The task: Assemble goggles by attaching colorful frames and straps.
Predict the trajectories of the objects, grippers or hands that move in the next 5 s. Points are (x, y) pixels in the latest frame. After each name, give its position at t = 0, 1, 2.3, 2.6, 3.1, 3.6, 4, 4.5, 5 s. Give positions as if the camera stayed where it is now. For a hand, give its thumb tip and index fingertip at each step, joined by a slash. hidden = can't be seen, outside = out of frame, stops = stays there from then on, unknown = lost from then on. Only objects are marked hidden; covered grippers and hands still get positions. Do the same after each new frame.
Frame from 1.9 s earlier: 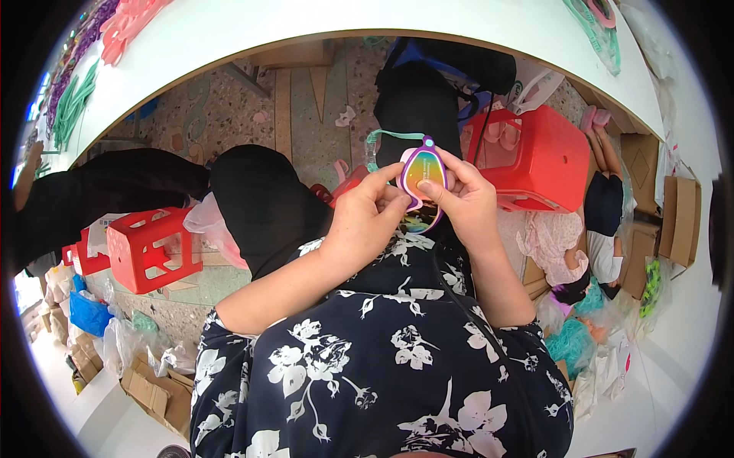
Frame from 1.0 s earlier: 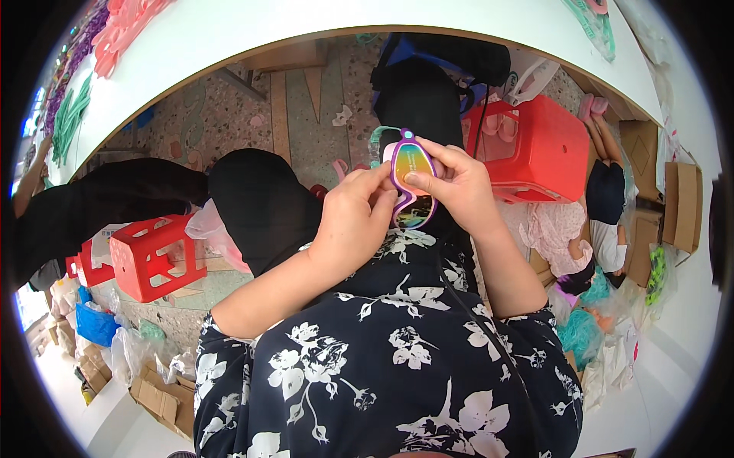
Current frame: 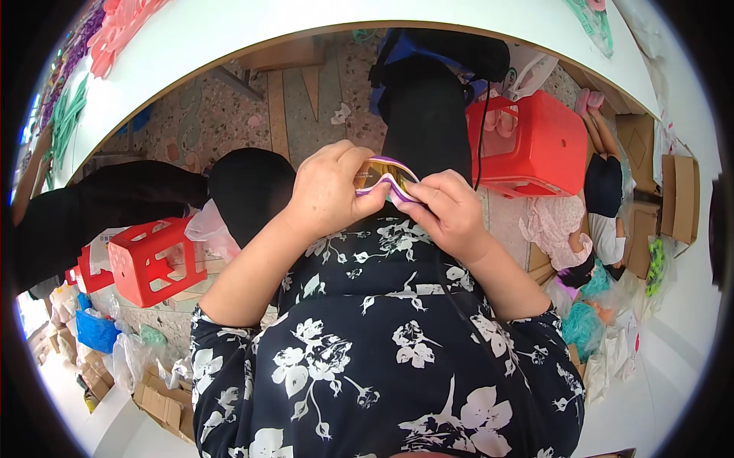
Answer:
purple goggles with mirrored lens and teal strap: (387, 176) (401, 199) (407, 198) (401, 192) (413, 184) (395, 181) stops
left hand: (382, 186)/(369, 160) (384, 231)/(381, 209) (400, 200)/(391, 179) (394, 192)/(389, 178) (399, 185)/(386, 170) (385, 182)/(371, 175) (381, 179)/(368, 175) stops
right hand: (403, 209)/(410, 187) (412, 217)/(412, 185) (408, 217)/(402, 179) (402, 212)/(401, 180) (405, 197)/(396, 173) (394, 195)/(382, 173) (393, 192)/(379, 173) stops

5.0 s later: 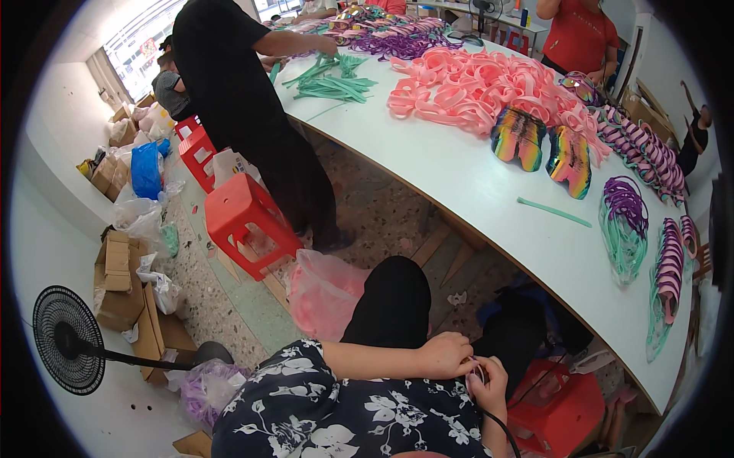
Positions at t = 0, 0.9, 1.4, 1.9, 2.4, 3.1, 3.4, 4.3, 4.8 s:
left hand: (473, 365)/(465, 356) (473, 366)/(466, 358) (471, 370)/(466, 360) (473, 371)/(466, 361) (473, 371)/(467, 361) (473, 371)/(467, 361) (473, 379)/(472, 361) (458, 388)/(479, 356) (469, 379)/(477, 357)
right hand: (473, 377)/(474, 361) (471, 379)/(476, 362) (469, 381)/(476, 364) (470, 383)/(479, 366) (470, 383)/(478, 366) (470, 383)/(478, 367) (471, 385)/(480, 369) (470, 392)/(490, 368) (477, 395)/(493, 384)

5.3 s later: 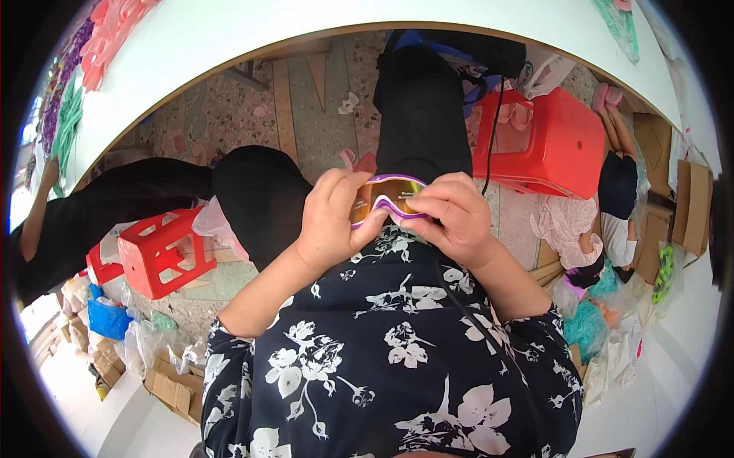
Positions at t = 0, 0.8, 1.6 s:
purple goggles with mirrored lens and teal strap: (388, 198) (391, 217) (388, 226)
left hand: (385, 214)/(368, 178) (391, 233)/(375, 189) (382, 254)/(371, 200)
right hand: (405, 227)/(415, 200) (407, 246)/(401, 192) (405, 246)/(402, 196)

